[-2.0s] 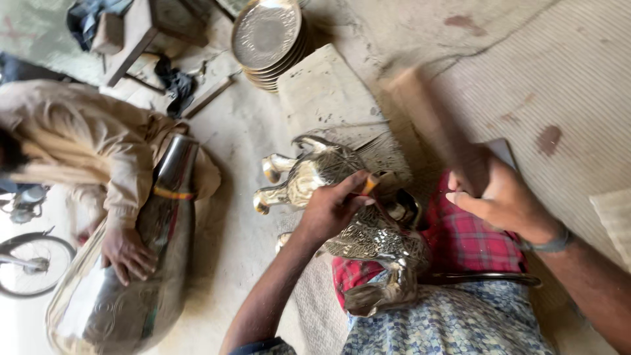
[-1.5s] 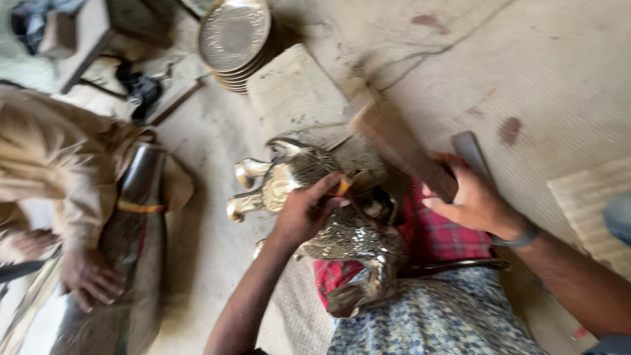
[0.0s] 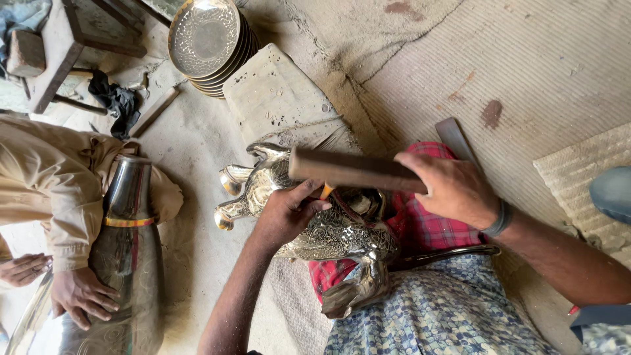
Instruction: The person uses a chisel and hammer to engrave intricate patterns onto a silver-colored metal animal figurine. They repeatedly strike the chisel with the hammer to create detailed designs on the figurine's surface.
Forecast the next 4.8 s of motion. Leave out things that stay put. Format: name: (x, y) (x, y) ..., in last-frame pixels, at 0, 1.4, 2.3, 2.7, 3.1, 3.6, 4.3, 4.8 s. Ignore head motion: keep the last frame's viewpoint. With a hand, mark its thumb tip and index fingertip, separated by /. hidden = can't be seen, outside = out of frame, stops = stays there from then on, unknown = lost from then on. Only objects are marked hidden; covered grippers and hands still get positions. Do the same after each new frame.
wooden mallet stick: (360, 172) (370, 168) (399, 147) (398, 144) (377, 158) (367, 167) (383, 168) (387, 179)
right hand: (407, 193)/(402, 163) (405, 205)/(397, 164) (424, 201)/(421, 165) (423, 199)/(418, 162) (419, 197)/(412, 160) (413, 186)/(406, 157) (426, 195)/(415, 152) (432, 205)/(424, 164)

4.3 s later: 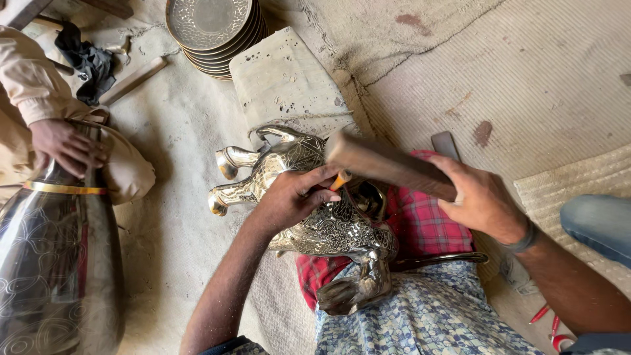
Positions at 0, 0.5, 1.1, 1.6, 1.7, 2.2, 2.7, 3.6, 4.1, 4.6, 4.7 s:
wooden mallet stick: (392, 168) (393, 180) (404, 167) (398, 166) (412, 172) (451, 132) (420, 152) (494, 112) (395, 169) (431, 146) (397, 163)
left hand: (339, 200)/(343, 169) (337, 199)/(346, 173) (338, 203)/(349, 170) (338, 201)/(349, 177) (336, 201)/(347, 174) (339, 200)/(346, 169) (339, 201)/(346, 179) (335, 202)/(339, 171) (333, 202)/(341, 173) (329, 200)/(334, 172) (326, 199)/(330, 169)
right hand: (430, 198)/(427, 156) (433, 209)/(433, 169) (435, 202)/(434, 165) (437, 204)/(437, 165) (435, 209)/(441, 170) (433, 199)/(433, 170) (431, 201)/(431, 164) (431, 198)/(434, 175) (438, 195)/(440, 164) (439, 194)/(444, 173) (439, 201)/(439, 167)

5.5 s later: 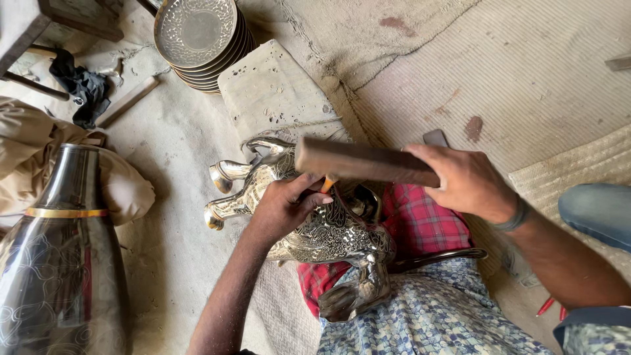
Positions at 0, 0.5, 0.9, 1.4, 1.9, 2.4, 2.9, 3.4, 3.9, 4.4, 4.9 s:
wooden mallet stick: (370, 164) (370, 171) (379, 178) (409, 120) (391, 139) (398, 175) (393, 175) (387, 182) (415, 189) (405, 170) (450, 142)
small orange-handled chisel: (327, 184) (328, 187) (325, 188) (331, 181) (331, 182) (335, 182) (334, 183) (303, 221) (272, 258) (317, 197) (327, 197)
left hand: (331, 201)/(329, 170) (329, 201)/(330, 176) (326, 200)/(326, 174) (334, 198)/(327, 166) (334, 196)/(330, 168) (337, 197)/(334, 168) (337, 196)/(336, 166) (266, 196)/(262, 185) (286, 271)/(277, 243) (317, 216)/(327, 186) (324, 214)/(338, 186)
right hand: (419, 184)/(412, 151) (416, 191)/(413, 162) (430, 206)/(424, 164) (408, 186)/(410, 163) (414, 194)/(412, 161) (440, 205)/(437, 164) (439, 203)/(437, 162) (421, 213)/(417, 177) (411, 239)/(417, 212) (423, 206)/(426, 176) (419, 189)/(420, 161)

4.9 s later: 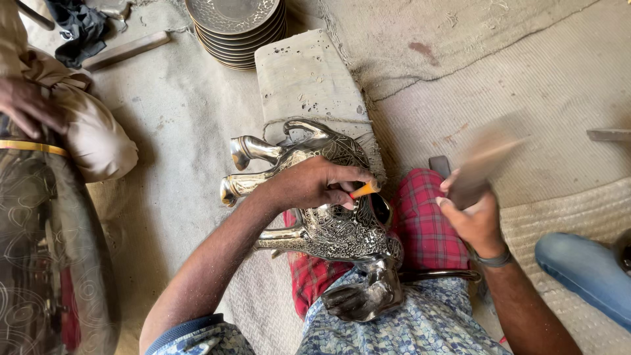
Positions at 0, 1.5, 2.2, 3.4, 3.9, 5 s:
wooden mallet stick: (480, 168) (424, 186) (445, 179) (424, 178) (483, 170) (430, 198)
right hand: (436, 204)/(448, 178) (449, 206)/(455, 178) (455, 202)/(461, 186) (431, 211)/(437, 192) (446, 212)/(466, 179) (451, 222)/(463, 191)

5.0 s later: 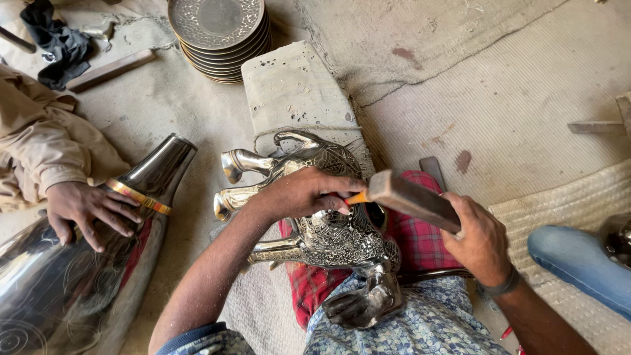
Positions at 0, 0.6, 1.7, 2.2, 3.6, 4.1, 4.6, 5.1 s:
wooden mallet stick: (418, 201) (502, 163) (412, 195) (448, 153) (469, 170) (486, 160) (426, 192) (464, 171)
small orange-handled chisel: (356, 198) (355, 195) (336, 195) (337, 200) (358, 191) stops
left hand: (348, 215)/(369, 191) (348, 208)/(365, 185) (332, 212)/(343, 184) (333, 215)/(343, 189) (354, 207)/(366, 180) (352, 208)/(364, 183) stops
right hand: (440, 223)/(450, 193) (445, 204)/(459, 189) (429, 216)/(429, 177) (439, 200)/(441, 163) (426, 206)/(438, 183) (443, 202)/(450, 177) (443, 205)/(451, 177) (445, 201)/(457, 177)

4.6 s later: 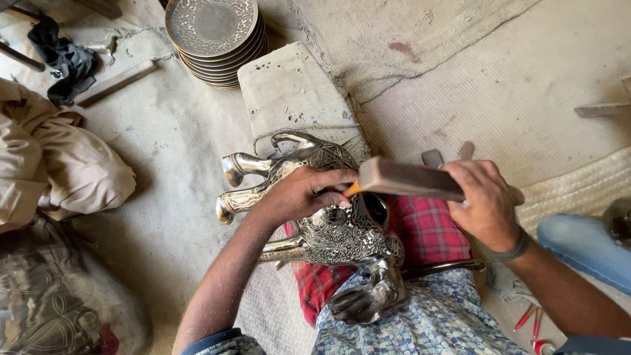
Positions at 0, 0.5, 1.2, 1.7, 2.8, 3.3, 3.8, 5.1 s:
wooden mallet stick: (424, 182) (460, 157) (389, 188) (373, 204) (420, 118) (385, 163) (388, 172) (387, 157)
small orange-handled chisel: (351, 190) (351, 191) (336, 290) (326, 352) (328, 182) (321, 190) (322, 186) (309, 184)
left hand: (347, 203)/(361, 179) (344, 205)/(360, 179) (278, 180)/(273, 170) (324, 345)/(329, 319) (338, 196)/(328, 178) (338, 194)/(331, 173) (331, 195)/(326, 182) (331, 192)/(315, 174)
right hand: (443, 194)/(447, 164) (444, 189)/(453, 164) (410, 217)/(411, 183) (391, 232)/(395, 201) (428, 177)/(435, 135) (426, 171)/(424, 147) (425, 179)/(414, 152) (436, 160)/(403, 142)

